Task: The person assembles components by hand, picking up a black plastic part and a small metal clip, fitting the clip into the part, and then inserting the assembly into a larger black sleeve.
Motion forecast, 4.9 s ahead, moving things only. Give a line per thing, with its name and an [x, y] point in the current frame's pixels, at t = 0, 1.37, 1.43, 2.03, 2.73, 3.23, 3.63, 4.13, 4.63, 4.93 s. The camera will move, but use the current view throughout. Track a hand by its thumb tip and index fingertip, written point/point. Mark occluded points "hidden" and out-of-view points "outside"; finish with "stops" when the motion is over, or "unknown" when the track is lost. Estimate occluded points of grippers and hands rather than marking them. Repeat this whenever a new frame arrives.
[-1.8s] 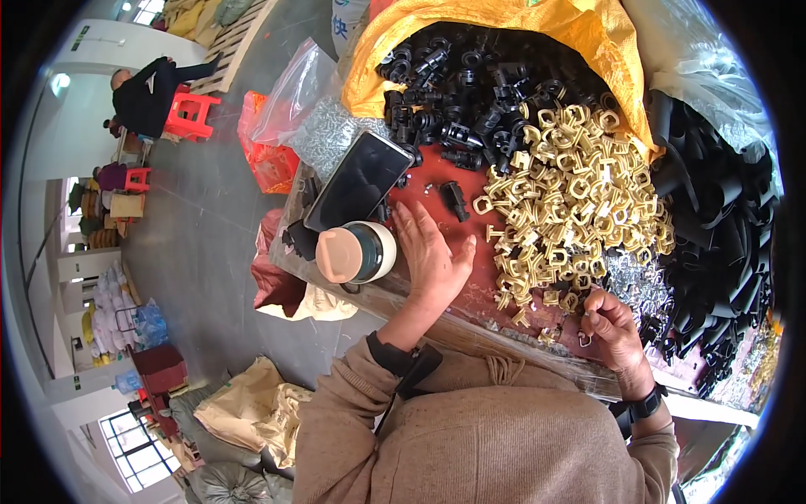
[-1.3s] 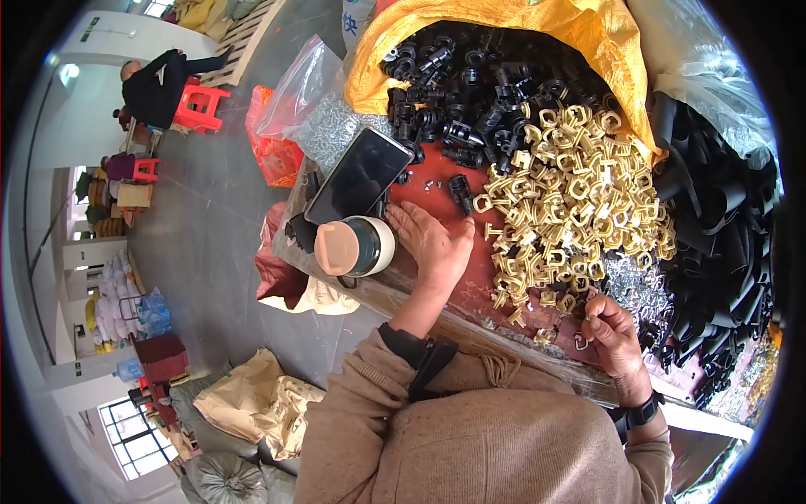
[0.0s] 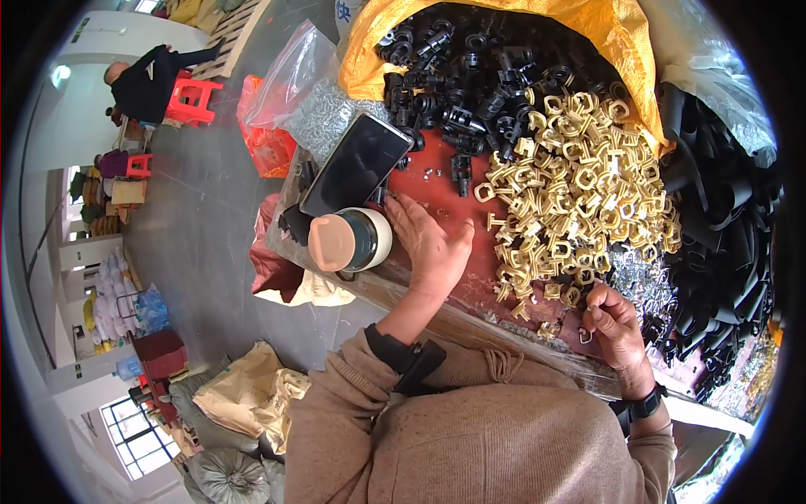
green and cream cup with peach lid: [349, 239] [349, 239] [349, 239] [354, 235] [375, 240] [409, 216] [452, 208] [465, 201] stops
smartphone in green case: [356, 166] [356, 166] [356, 166] [356, 166] [356, 166] [356, 166] [356, 166] [356, 166] [390, 186] [390, 166]
black plastic tubular part: [461, 173] [481, 185] [478, 191] [472, 193] [472, 193] [472, 193] hidden hidden hidden hidden
left hand: [467, 221]/[400, 192] [490, 219]/[460, 169] [484, 234]/[454, 182] [380, 261]/[332, 240] [414, 250]/[363, 213] [446, 229]/[392, 187] [479, 231]/[430, 178] [485, 234]/[440, 171] [399, 223]/[371, 166] [384, 172]/[382, 133]
right hand: [594, 312]/[594, 312] [589, 300]/[587, 298] [593, 303]/[590, 301] [586, 300]/[584, 298] [579, 296]/[575, 298] [579, 300]/[576, 302] stops

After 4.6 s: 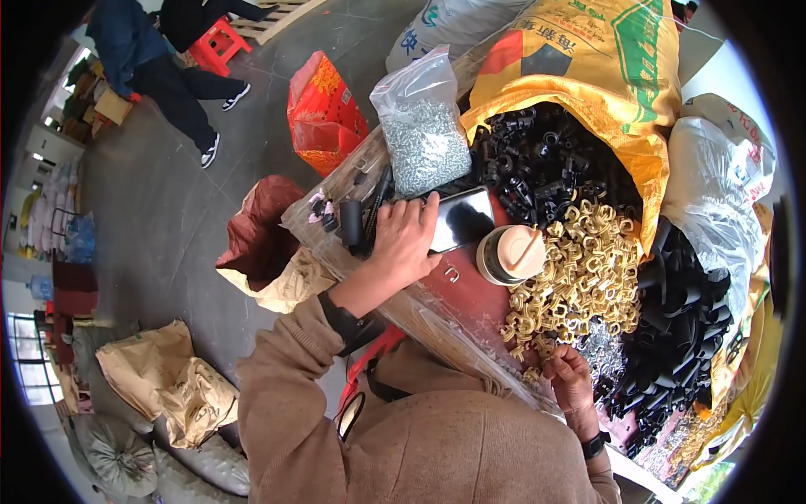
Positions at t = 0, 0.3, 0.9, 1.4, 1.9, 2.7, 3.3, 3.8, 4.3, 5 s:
green and cream cup with peach lid: [510, 255] [510, 255] [510, 255] [510, 255] [510, 255] [510, 255] [510, 255] [516, 257] [509, 257] [364, 261]
smartphone in green case: [446, 219] [459, 203] [450, 207] stops
left hand: [432, 253]/[436, 195] [448, 205]/[471, 174] [418, 253]/[416, 245] [417, 245]/[416, 242] [460, 297]/[458, 293] [427, 261]/[425, 249] [378, 257]/[374, 246] [515, 295]/[509, 219] [512, 287]/[499, 219] [392, 294]/[349, 232]

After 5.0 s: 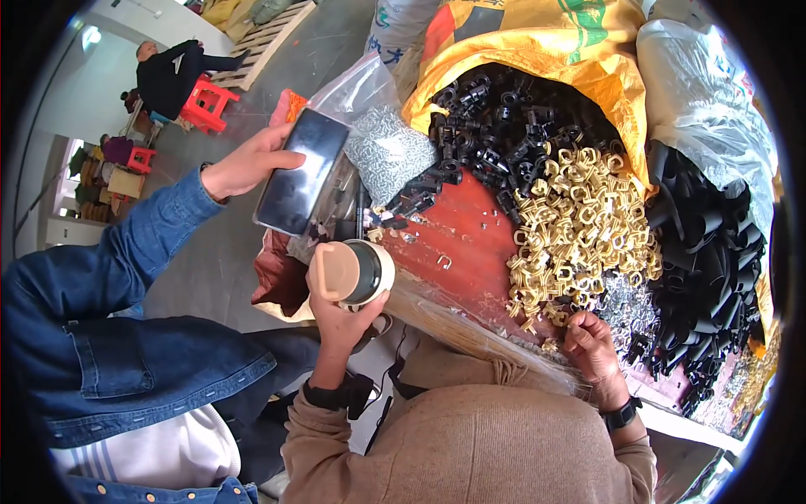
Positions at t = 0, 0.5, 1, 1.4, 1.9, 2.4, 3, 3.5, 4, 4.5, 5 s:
green and cream cup with peach lid: [353, 272] [398, 245] [385, 246] [374, 241] stops
left hand: [384, 296]/[333, 250] [423, 267]/[377, 219] [414, 263]/[367, 223] [400, 269]/[339, 247] [456, 249]/[415, 222] [455, 232]/[409, 213] [453, 236]/[410, 208] [456, 235]/[414, 209] [462, 238]/[418, 210] [465, 244]/[425, 211] [461, 261]/[426, 222]
right hand: [574, 325]/[573, 330] [576, 325]/[575, 329] [578, 324]/[575, 325] [577, 326]/[574, 326] [578, 329]/[575, 329] [579, 328]/[576, 325] [560, 323]/[557, 322] [569, 321]/[566, 318] [580, 322]/[578, 327] stops

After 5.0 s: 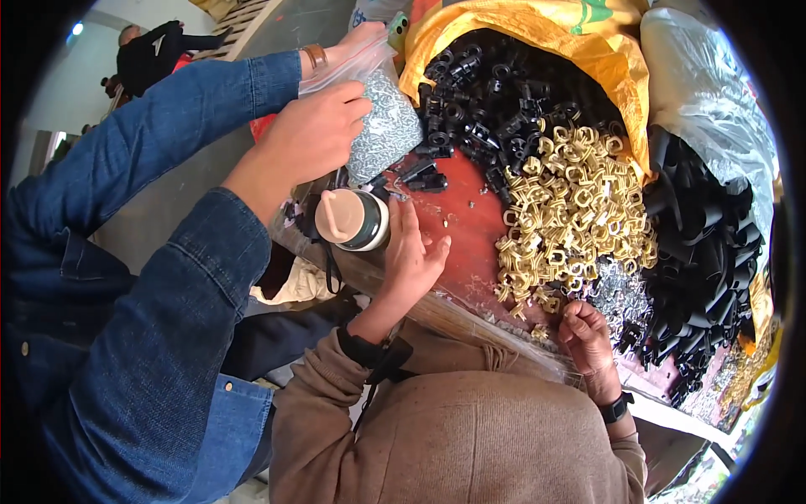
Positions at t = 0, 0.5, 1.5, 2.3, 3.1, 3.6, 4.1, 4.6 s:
black plastic tubular part: hidden hidden [476, 186] [476, 186] [469, 186] [459, 198] [498, 230] [540, 267]
left hand: [448, 241]/[411, 199] [488, 281]/[469, 225] [471, 255]/[461, 212] [507, 271]/[514, 232] [462, 213]/[463, 180] [516, 324]/[530, 235] [488, 228]/[479, 187] [537, 271]/[546, 259]
right hand: [571, 313]/[570, 315] [572, 315]/[569, 316] [570, 315]/[566, 315] [567, 314]/[566, 316] [564, 315]/[563, 317] [566, 320]/[564, 324] [587, 322]/[585, 322] [587, 321]/[584, 324]

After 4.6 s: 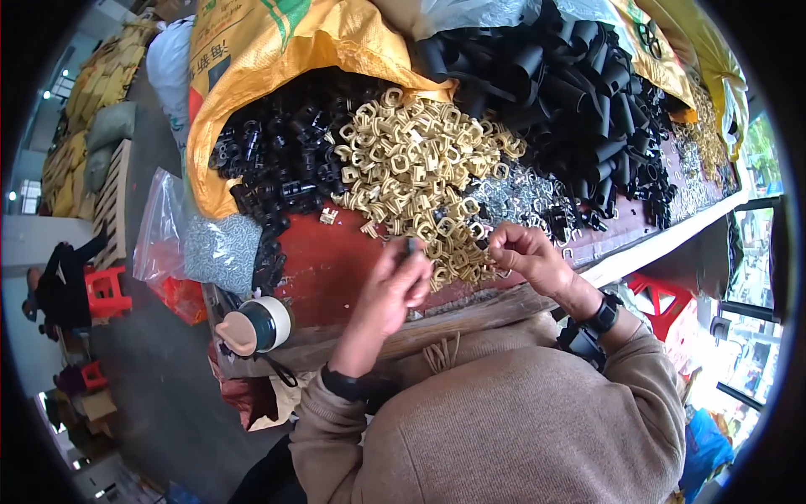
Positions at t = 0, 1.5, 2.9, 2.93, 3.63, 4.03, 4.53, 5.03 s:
black plastic tubular part: [411, 249] [449, 254] [443, 241] [444, 242] [453, 249] [462, 268] [394, 261] [418, 266]
small metal clip: hidden [538, 228] [478, 252] [481, 249] [456, 264] hidden hidden hidden
left hand: [410, 255]/[417, 237] [440, 266]/[449, 254] [431, 262]/[440, 245] [430, 261]/[439, 244] [445, 269]/[455, 253] [449, 281]/[459, 268] [384, 275]/[391, 262] [409, 278]/[419, 256]
right hand: [495, 252]/[497, 256] [534, 241]/[540, 232] [474, 260]/[478, 256] [476, 258]/[479, 254] [471, 270]/[470, 266] [471, 278]/[469, 253] [482, 223]/[484, 214] [481, 229]/[480, 234]

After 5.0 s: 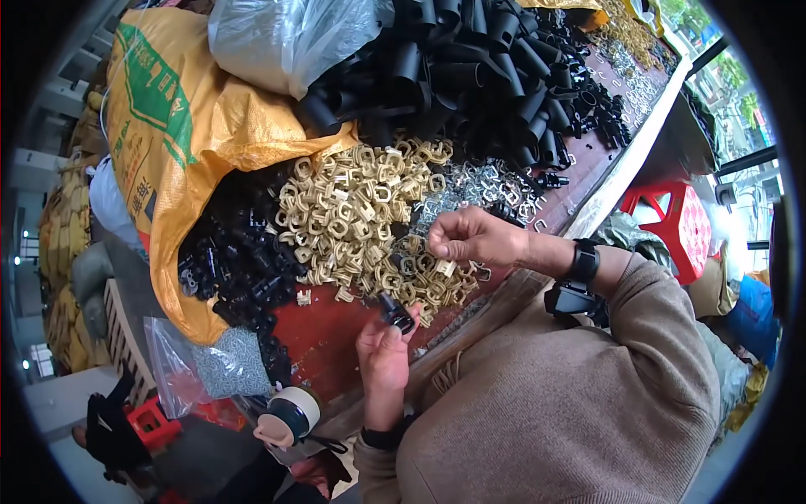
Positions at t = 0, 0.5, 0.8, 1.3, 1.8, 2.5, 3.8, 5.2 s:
black plastic tubular part: [395, 314] [397, 307] [397, 303] [407, 301] [335, 296] [371, 291] [359, 302] [409, 308]
cream plastic ring button: hidden hidden [425, 304] [414, 314] [339, 302] [378, 299] [364, 313] hidden
large black plastic sleeve: hidden hidden hidden hidden hidden hidden [521, 106] [439, 301]
left hand: [392, 327]/[393, 302] [392, 324]/[393, 300] [395, 321]/[394, 300] [408, 319]/[410, 302] [330, 307]/[338, 297] [372, 306]/[376, 296] [359, 312]/[360, 295] [417, 310]/[416, 291]
right hand: [437, 253]/[439, 256] [432, 313]/[424, 305] [443, 313]/[435, 306] [418, 304]/[423, 296] [407, 267]/[405, 254] [414, 268]/[407, 263] [530, 153]/[529, 125] [453, 318]/[408, 297]

